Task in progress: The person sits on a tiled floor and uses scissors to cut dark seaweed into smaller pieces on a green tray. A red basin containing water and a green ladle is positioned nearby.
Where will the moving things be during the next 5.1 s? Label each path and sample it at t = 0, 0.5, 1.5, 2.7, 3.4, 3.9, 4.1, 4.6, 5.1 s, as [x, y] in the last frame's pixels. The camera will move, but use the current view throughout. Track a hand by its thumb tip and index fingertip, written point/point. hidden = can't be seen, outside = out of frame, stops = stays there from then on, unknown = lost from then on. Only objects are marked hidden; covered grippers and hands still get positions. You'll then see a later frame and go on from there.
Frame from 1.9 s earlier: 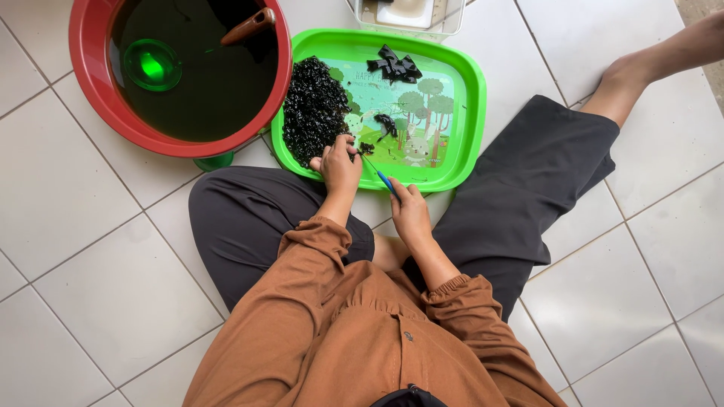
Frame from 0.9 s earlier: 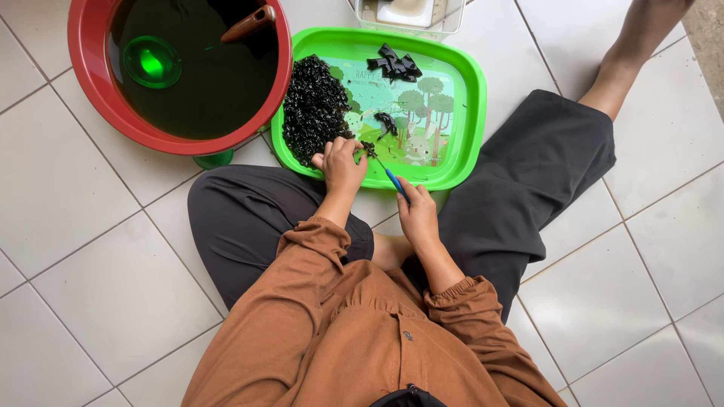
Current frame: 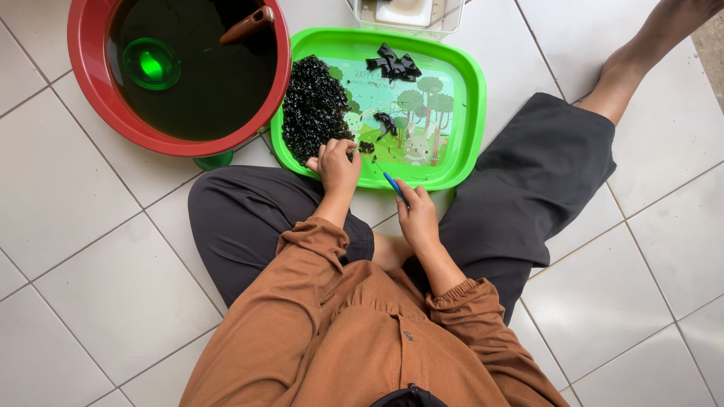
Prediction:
blue-handled knife: [388, 177] [392, 183] [381, 168] [434, 155] [435, 152] [433, 151] [434, 150] [423, 154] [402, 162]
small bunch of black strips: [385, 122] [385, 122] [385, 122] [392, 130] [409, 139] [405, 135] [406, 134] [377, 132] [377, 133]
left hand: [356, 154]/[354, 150] [357, 155]/[355, 153] [339, 141]/[339, 132] [384, 133]/[385, 124] [413, 142]/[408, 138] [405, 134]/[404, 131] [406, 131]/[408, 125] [374, 158]/[377, 132] [374, 152]/[378, 147]
right hand: [400, 198]/[397, 181] [404, 205]/[401, 189] [390, 194]/[389, 173] [441, 180]/[443, 164] [441, 178]/[442, 163] [439, 176]/[441, 162] [439, 176]/[440, 162] [432, 179]/[434, 163] [414, 190]/[413, 173]

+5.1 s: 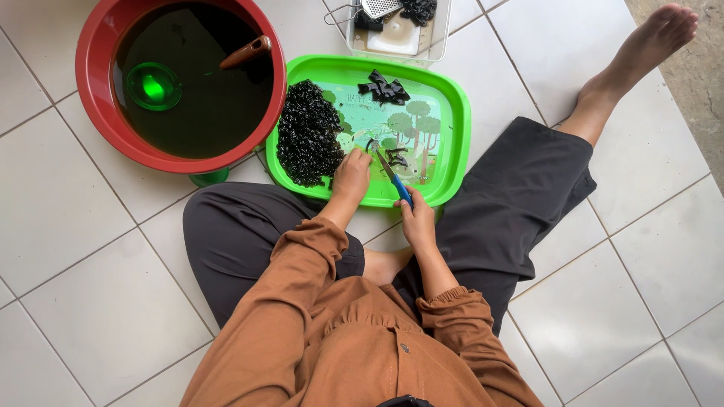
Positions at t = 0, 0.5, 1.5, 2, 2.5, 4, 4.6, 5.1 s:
small bunch of black strips: [369, 148] [364, 157] [362, 159] [362, 159] [360, 157] stops
left hand: [365, 167]/[370, 161] [368, 162]/[363, 154] [367, 161]/[363, 159] [366, 161]/[361, 158] stops
right hand: [404, 203]/[403, 187] [407, 192]/[404, 182] [394, 173]/[392, 164] [388, 181]/[392, 179] stops

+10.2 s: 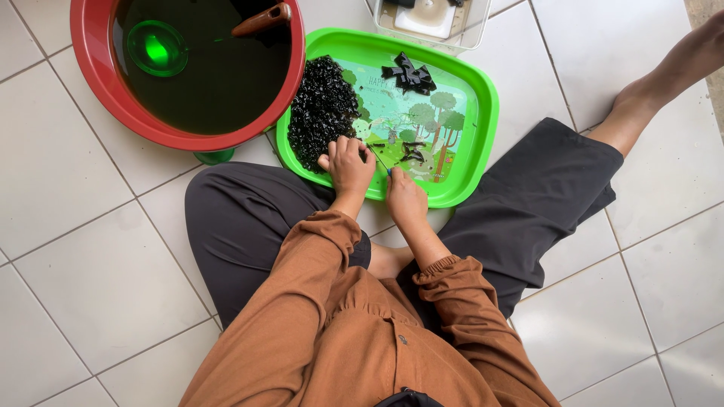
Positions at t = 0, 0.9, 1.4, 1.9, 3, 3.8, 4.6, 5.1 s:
blue-handled knife: [388, 172] [389, 173] [384, 170] [390, 175] [384, 175] [389, 179] [398, 179] [451, 188]
left hand: [365, 154]/[360, 151] [364, 154]/[361, 151] [363, 155]/[358, 152] [363, 154]/[358, 152] [361, 155]/[358, 153] [360, 155]/[358, 150] [352, 151]/[353, 140] [355, 159]/[358, 137]
right hand: [389, 177]/[392, 177] [390, 181]/[393, 179] [386, 178]/[389, 177] [391, 183]/[395, 182] [385, 183]/[389, 184] [391, 189]/[395, 189] [398, 189]/[400, 186] [451, 203]/[444, 196]

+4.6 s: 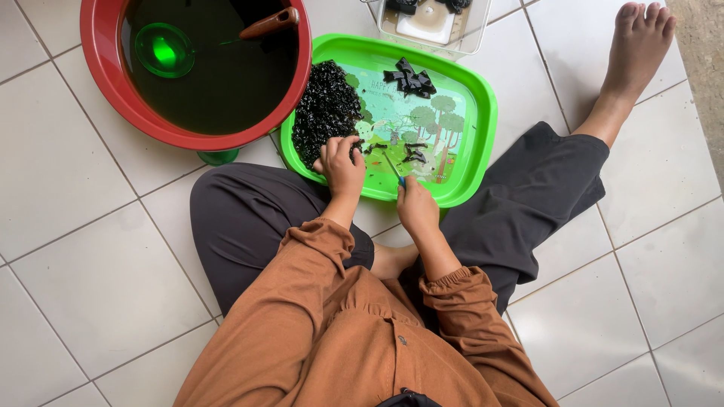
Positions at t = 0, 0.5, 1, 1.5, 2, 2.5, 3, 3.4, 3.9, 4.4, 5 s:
blue-handled knife: [400, 179] [453, 188] [425, 195] [406, 168] [386, 131] [371, 92] [404, 99] [379, 93] [372, 62] [371, 96] [392, 141]
pile of finely chopped black pieces: [325, 111] [323, 111] [325, 110] [329, 109] [329, 109] [324, 110] [327, 96] [325, 91] [323, 87] stops
left hand: [355, 152]/[356, 141] [358, 160]/[361, 138] [352, 148]/[351, 148] [343, 154]/[346, 143] [345, 134]/[348, 122] [360, 167]/[371, 155] [352, 141]/[350, 115] [360, 135]/[356, 110] [360, 146]/[356, 112] [350, 152]/[354, 134] [339, 124]/[345, 108]
right hand: [400, 189]/[402, 186] [452, 202]/[445, 195] [428, 205]/[426, 197] [412, 160]/[411, 165] [381, 137]/[383, 141] [366, 89]/[371, 93] [412, 100]/[405, 99] [386, 89]/[386, 92] [378, 58]/[374, 58] [380, 95]/[374, 93] [402, 142]/[391, 137]

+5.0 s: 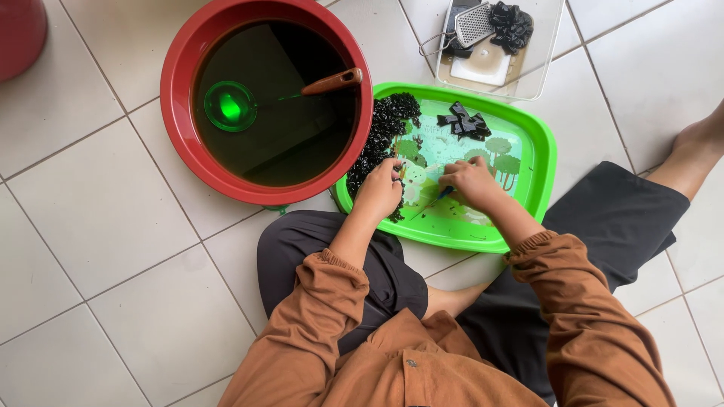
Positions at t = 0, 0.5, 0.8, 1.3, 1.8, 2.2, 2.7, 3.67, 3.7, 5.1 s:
blue-handled knife: [442, 193] [427, 135] [452, 171] [522, 231] [520, 225] [513, 224] [463, 232] [448, 220] [447, 220] [442, 220]
pile of finely chopped black pieces: [379, 141] [382, 140] [379, 156] stops
thin black strips: [464, 198] [464, 198] [464, 198] [464, 198] [459, 205] [441, 191] [425, 197] [416, 193] stops
left hand: [393, 183]/[398, 165] [393, 175]/[398, 157] [434, 237]/[446, 212] [429, 202]/[412, 166] [450, 210]/[460, 195] [434, 199]/[434, 194] [429, 207]/[429, 196] [422, 196]/[421, 194] stops
right hand: [453, 194]/[442, 189] [435, 142]/[435, 131] [465, 183]/[460, 173] [522, 246]/[528, 232] [520, 241]/[525, 227] [513, 240]/[517, 225] [474, 251]/[470, 230] [463, 251]/[456, 220] [461, 251]/[455, 220] [454, 252]/[448, 219]

